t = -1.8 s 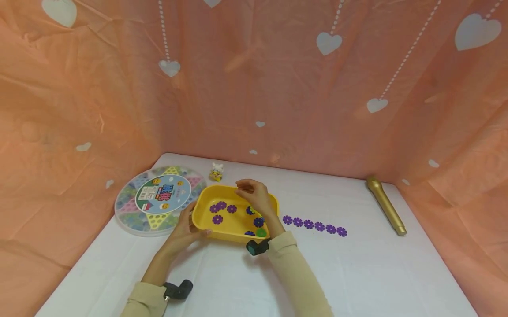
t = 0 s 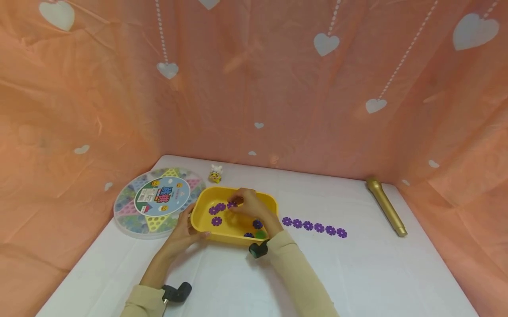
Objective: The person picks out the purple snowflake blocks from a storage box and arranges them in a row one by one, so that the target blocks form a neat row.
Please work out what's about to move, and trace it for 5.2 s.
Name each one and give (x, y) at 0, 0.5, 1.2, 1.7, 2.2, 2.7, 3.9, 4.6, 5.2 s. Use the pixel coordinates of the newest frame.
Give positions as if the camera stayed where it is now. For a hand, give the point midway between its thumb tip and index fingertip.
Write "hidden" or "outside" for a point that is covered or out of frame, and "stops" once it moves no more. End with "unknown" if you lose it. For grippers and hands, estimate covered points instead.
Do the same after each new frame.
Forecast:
purple snowflake block: (232, 205) (275, 191) (344, 218) (353, 232) stops
right hand: (226, 205) (269, 193) (338, 218) (349, 232) (344, 224) (283, 190) (209, 211) (210, 222) (211, 224)

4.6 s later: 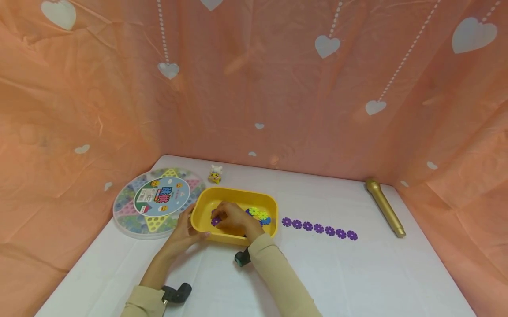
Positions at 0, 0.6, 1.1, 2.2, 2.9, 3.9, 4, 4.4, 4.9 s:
purple snowflake block: (215, 221) (216, 222) (216, 222) (311, 206) (364, 231) (365, 235) stops
right hand: (210, 222) (210, 225) (210, 225) (305, 207) (358, 231) (361, 237) (361, 237) (360, 236) (334, 207)

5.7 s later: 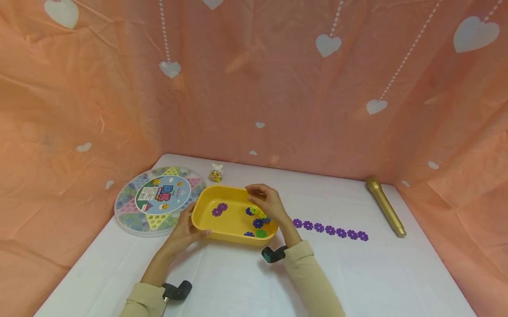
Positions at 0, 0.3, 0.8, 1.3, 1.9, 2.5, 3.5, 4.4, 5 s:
purple snowflake block: (222, 207) (222, 207) (222, 207) (222, 207) (224, 211) (229, 212) (287, 205) (372, 231) (373, 235)
right hand: (245, 193) (233, 192) (223, 198) (220, 208) (221, 212) (223, 215) (282, 206) (367, 233) (370, 235)

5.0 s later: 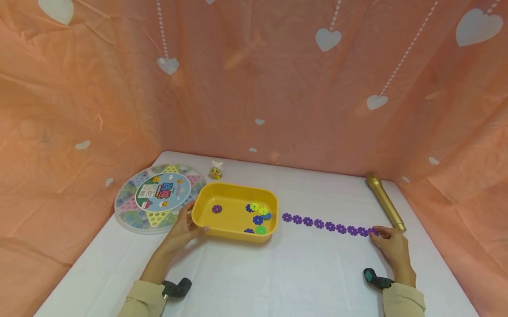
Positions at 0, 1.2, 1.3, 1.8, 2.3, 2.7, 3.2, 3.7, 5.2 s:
purple snowflake block: (217, 209) (217, 209) (217, 209) (217, 209) (217, 210) (217, 211) (221, 196) (279, 186) (386, 232)
right hand: (370, 232) (228, 188) (222, 189) (210, 204) (210, 212) (210, 213) (215, 196) (271, 185) (382, 230)

